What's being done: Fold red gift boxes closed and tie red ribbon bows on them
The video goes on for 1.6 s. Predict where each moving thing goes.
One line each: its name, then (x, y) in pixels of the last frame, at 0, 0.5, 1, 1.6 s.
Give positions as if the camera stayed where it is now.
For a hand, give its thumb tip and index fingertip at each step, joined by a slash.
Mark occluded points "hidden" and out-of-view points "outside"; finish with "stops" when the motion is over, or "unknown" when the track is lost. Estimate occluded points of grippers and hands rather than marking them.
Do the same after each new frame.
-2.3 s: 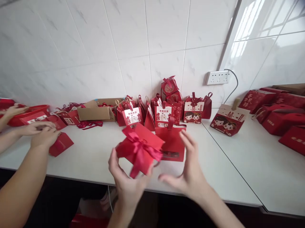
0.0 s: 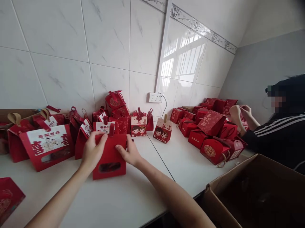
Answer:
red gift box with clear window: (110, 156) (117, 166) (118, 168) (118, 170)
left hand: (106, 135)/(104, 135) (113, 147)/(110, 152) (117, 150)/(116, 152) (116, 151)/(116, 148)
right hand: (116, 147)/(119, 140) (125, 149)/(124, 146) (125, 149)/(122, 149) (125, 149)/(122, 150)

